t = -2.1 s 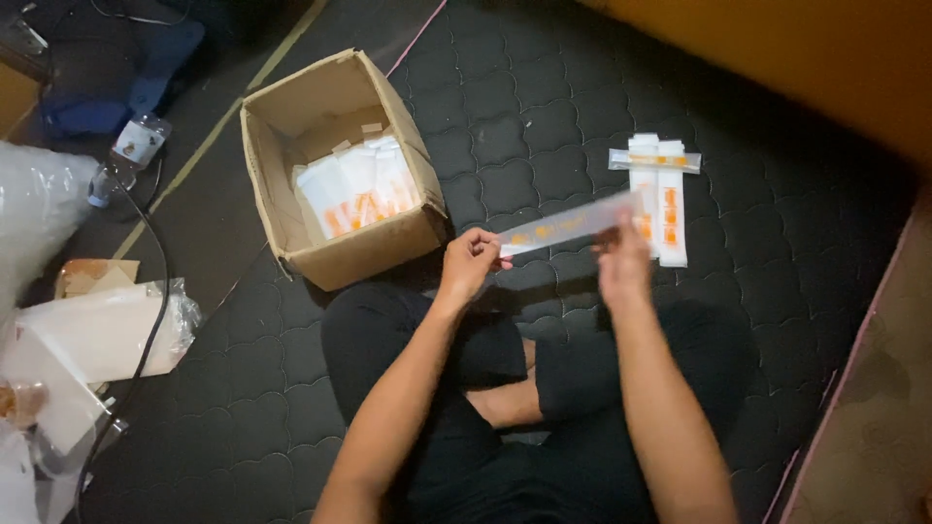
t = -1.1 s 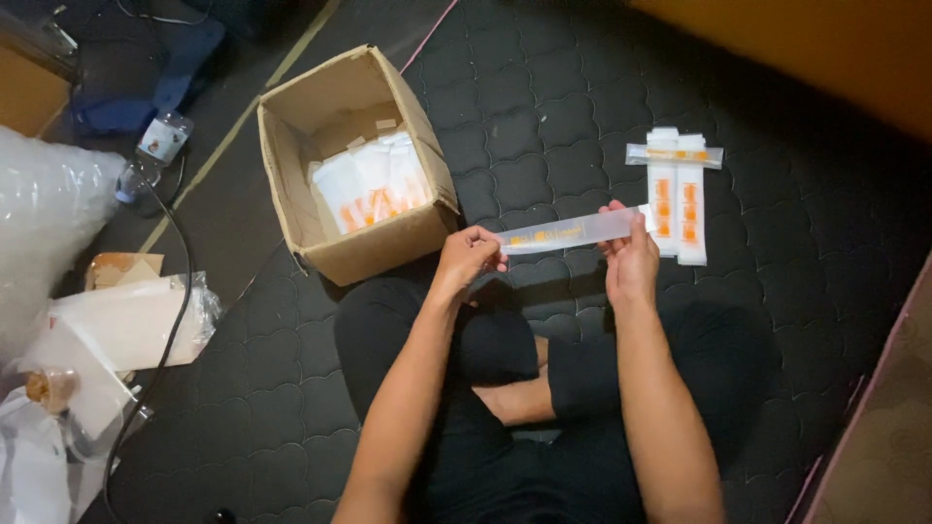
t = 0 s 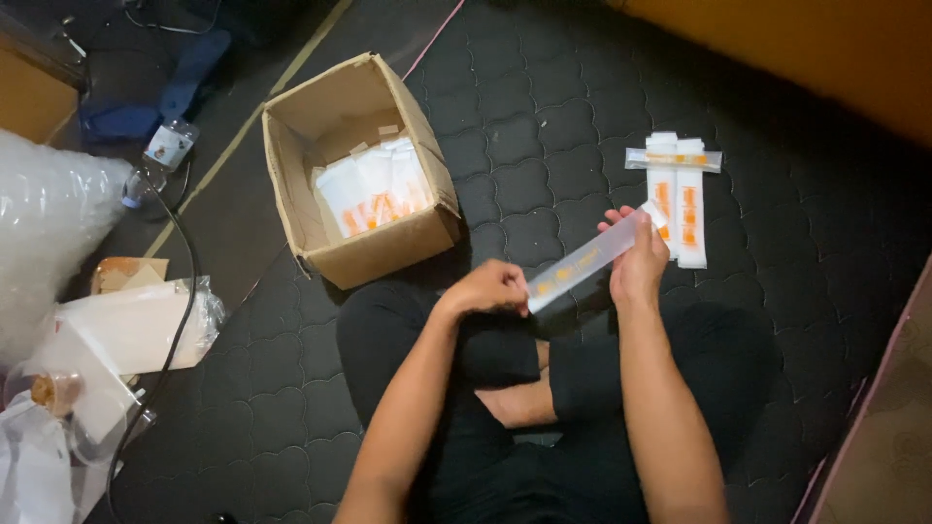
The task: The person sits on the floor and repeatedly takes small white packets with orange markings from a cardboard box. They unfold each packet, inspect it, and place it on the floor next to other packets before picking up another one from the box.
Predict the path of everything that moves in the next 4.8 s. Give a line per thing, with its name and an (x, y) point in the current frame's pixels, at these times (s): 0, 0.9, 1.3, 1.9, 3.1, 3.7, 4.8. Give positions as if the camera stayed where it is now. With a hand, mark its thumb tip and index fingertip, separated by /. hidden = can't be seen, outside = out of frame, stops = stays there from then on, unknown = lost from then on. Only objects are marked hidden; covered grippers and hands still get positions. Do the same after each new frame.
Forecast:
translucent packet with orange print: (590, 259) (535, 245) (538, 253) (537, 250) (552, 219) (553, 246) (539, 250)
left hand: (521, 299)/(527, 299) (533, 193)/(527, 195) (544, 178)/(541, 178) (544, 176)/(542, 174) (549, 245)/(550, 239) (554, 202)/(554, 194) (536, 181)/(533, 181)
right hand: (647, 215)/(630, 206) (532, 251)/(516, 260) (538, 309)/(515, 317) (529, 321)/(527, 306) (566, 204)/(528, 206) (574, 204)/(550, 209) (563, 296)/(528, 298)

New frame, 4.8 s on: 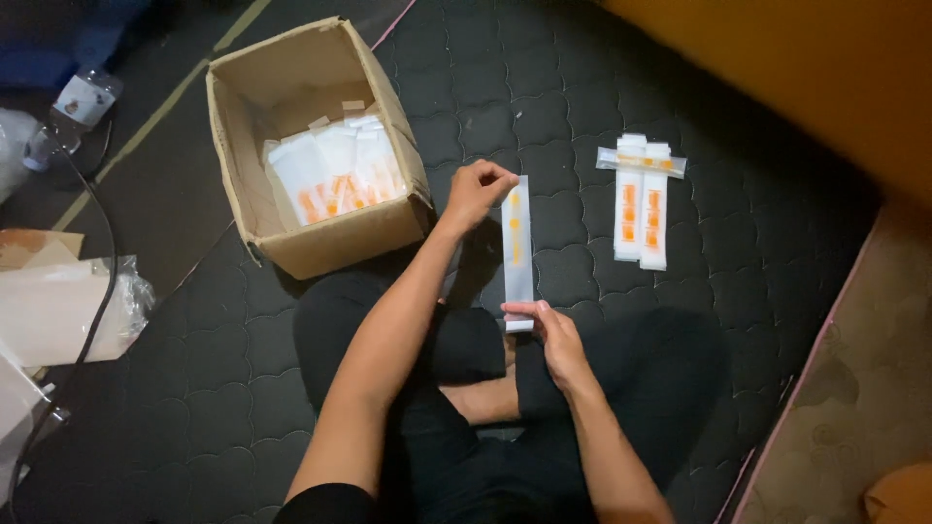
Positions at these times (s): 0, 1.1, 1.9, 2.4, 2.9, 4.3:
translucent packet with orange print: (517, 253) (517, 251) (564, 238) (503, 214) (525, 242) (526, 213)
left hand: (515, 181)/(511, 180) (509, 180)/(507, 179) (507, 278)/(506, 272) (496, 252)/(493, 251) (521, 306)/(516, 306) (497, 227)/(498, 212)
right hand: (541, 302)/(505, 303) (525, 308)/(508, 305) (610, 204)/(628, 182) (504, 251)/(491, 242) (543, 207)/(515, 206) (527, 215)/(508, 203)

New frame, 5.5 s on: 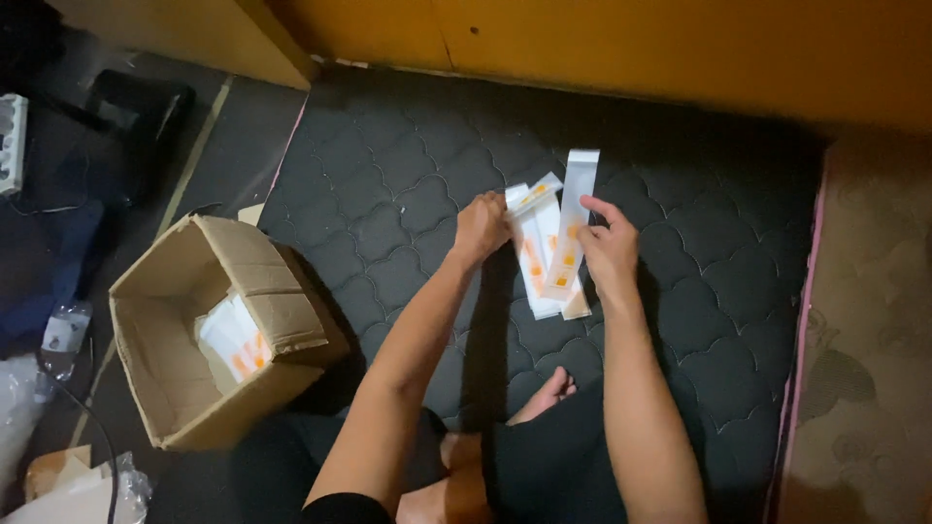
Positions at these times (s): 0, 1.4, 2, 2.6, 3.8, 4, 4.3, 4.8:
left hand: (505, 222)/(503, 210) (515, 232)/(513, 205) (259, 285)/(252, 284) (367, 311)/(363, 292) (382, 338)/(376, 337) (387, 335)/(381, 333) (385, 345)/(380, 334) (299, 293)/(308, 289)
right hand: (579, 233)/(582, 198) (558, 211)/(559, 197) (317, 304)/(308, 298) (360, 308)/(360, 286) (374, 327)/(383, 316) (374, 332)/(382, 319) (389, 327)/(394, 313) (287, 292)/(294, 286)

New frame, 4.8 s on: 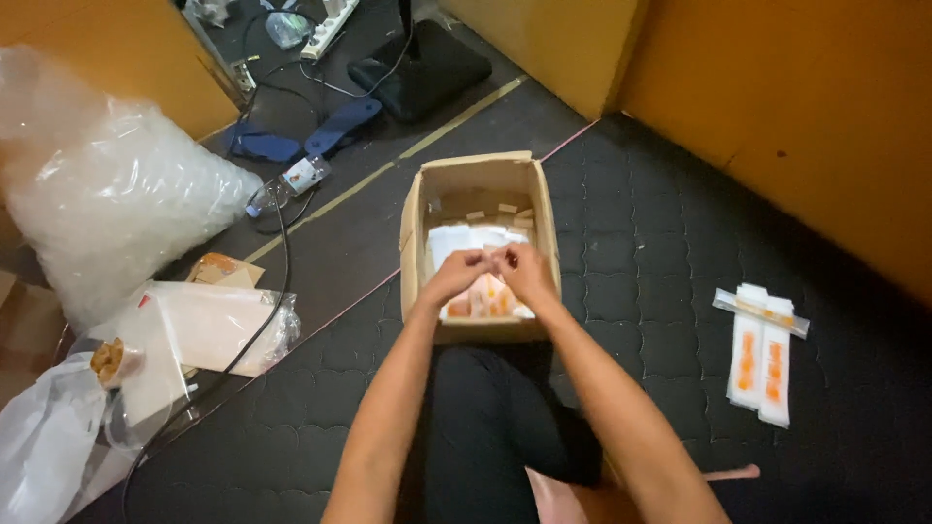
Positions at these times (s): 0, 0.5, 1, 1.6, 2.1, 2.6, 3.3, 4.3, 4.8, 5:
translucent packet with orange print: (491, 284) (529, 269) (628, 297) (629, 310) (652, 350) (663, 325) (639, 334) stops
open cardboard box: (479, 247) (479, 247) (486, 251) (492, 260) (500, 250) stops
left hand: (494, 266)/(495, 267) (532, 270)/(531, 272) (524, 326)/(526, 318) (530, 350)/(534, 322) (648, 328)/(631, 307) (602, 319)/(597, 321) (608, 334)/(605, 334) (587, 321)/(585, 329) (582, 327)/(580, 334) (583, 328)/(579, 335)
right hand: (497, 260)/(499, 258) (573, 238)/(575, 242) (688, 275)/(690, 287) (673, 281)/(670, 280) (670, 309)/(637, 294) (723, 331)/(701, 317) (613, 348)/(615, 315) (741, 354)/(715, 324) (758, 363)/(725, 327) (757, 363)/(727, 327)

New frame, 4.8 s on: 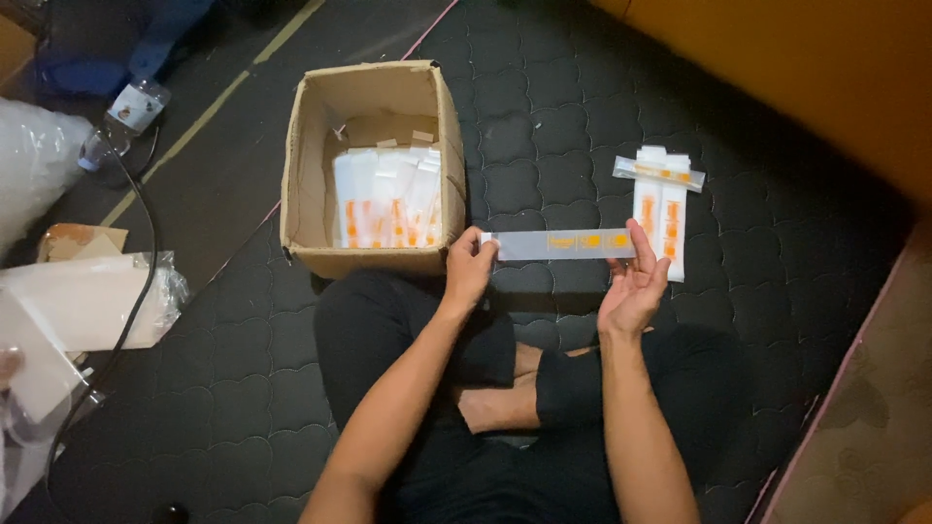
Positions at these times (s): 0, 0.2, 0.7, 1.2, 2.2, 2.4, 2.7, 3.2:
translucent packet with orange print: (559, 245) (559, 244) (541, 274) (551, 293) (542, 270) (538, 277) stops
left hand: (494, 244)/(492, 252) (495, 245)/(492, 253) (526, 258)/(533, 241) (541, 251)/(541, 251) (535, 196)/(535, 199) (534, 200)/(535, 200) (531, 203)/(541, 204) (540, 211)/(544, 198)
right hand: (670, 260)/(639, 222) (669, 260)/(640, 222) (634, 246)/(563, 268) (577, 256)/(538, 268) (588, 313)/(528, 330) (578, 313)/(521, 333) (595, 314)/(534, 332) (587, 318)/(532, 338)

